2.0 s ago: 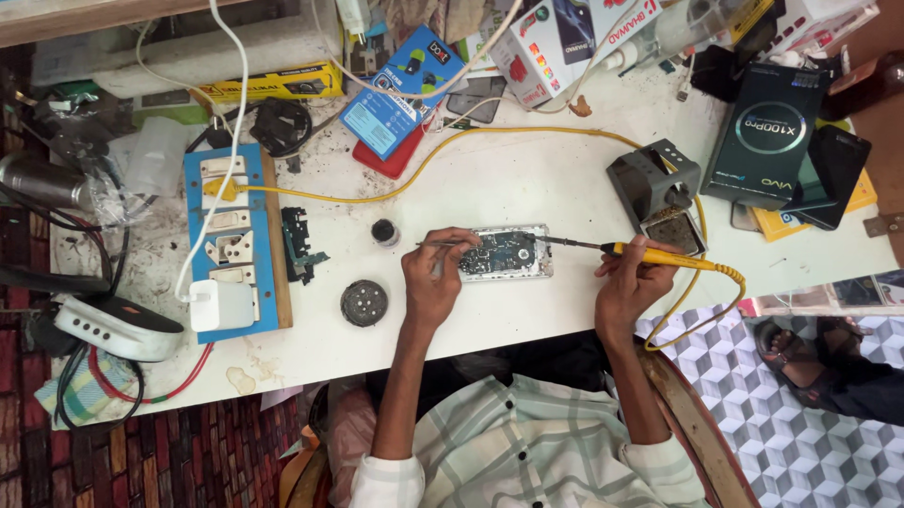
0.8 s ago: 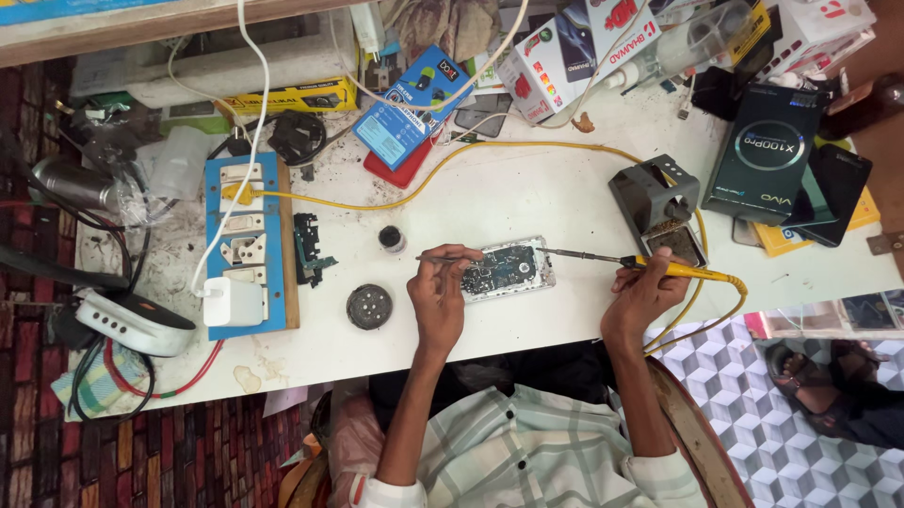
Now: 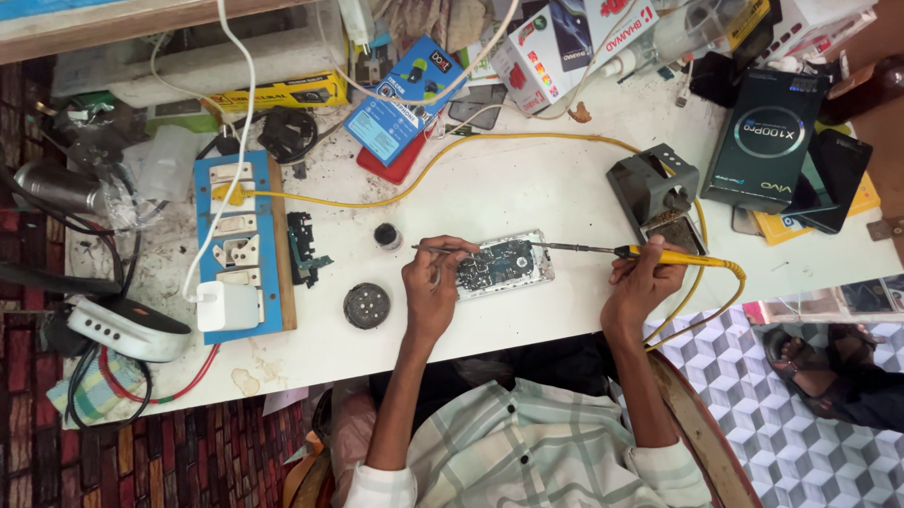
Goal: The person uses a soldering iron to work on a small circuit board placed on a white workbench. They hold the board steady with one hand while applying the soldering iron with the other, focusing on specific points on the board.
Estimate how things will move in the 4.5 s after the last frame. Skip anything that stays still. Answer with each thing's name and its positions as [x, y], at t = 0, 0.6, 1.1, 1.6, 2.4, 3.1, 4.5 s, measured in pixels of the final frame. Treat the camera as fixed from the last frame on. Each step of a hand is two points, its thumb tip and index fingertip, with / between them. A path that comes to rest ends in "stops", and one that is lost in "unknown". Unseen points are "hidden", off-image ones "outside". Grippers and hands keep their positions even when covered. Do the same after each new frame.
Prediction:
yellow soldering iron: [640, 253] [629, 248] [624, 242] [629, 230] stops
left hand: [461, 250]/[462, 244] [454, 256]/[459, 247] [456, 248]/[458, 244] [460, 245]/[456, 233] [460, 244]/[455, 234] [456, 242]/[455, 233] [453, 239]/[448, 228]
right hand: [661, 240]/[652, 249] [642, 232]/[639, 241] [629, 229]/[630, 236] [637, 212]/[631, 222] [643, 217]/[638, 228] stops

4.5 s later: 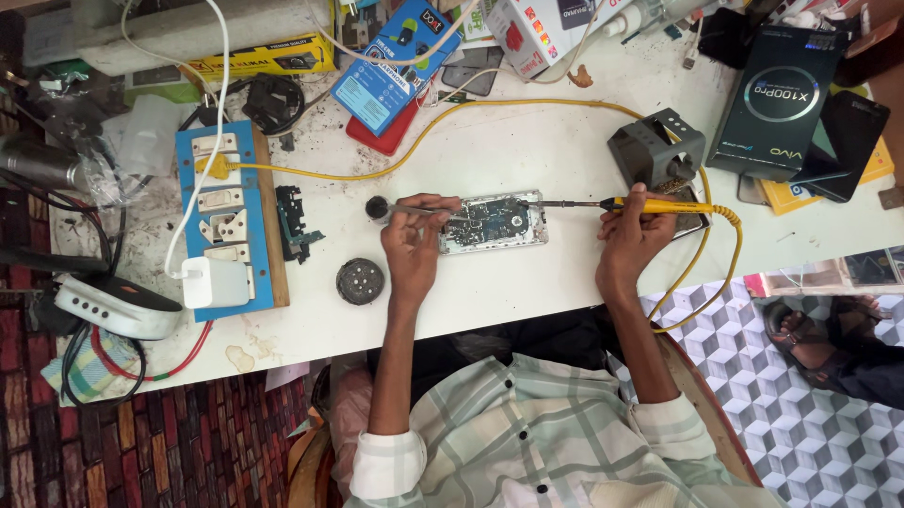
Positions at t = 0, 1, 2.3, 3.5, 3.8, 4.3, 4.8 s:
yellow soldering iron: [624, 205] [628, 203] [628, 210] [603, 213] stops
left hand: [445, 211]/[439, 199] [453, 207]/[453, 198] stops
right hand: [641, 186]/[638, 199] [646, 186]/[642, 198] [643, 193]/[635, 203] [608, 191]/[606, 206] stops

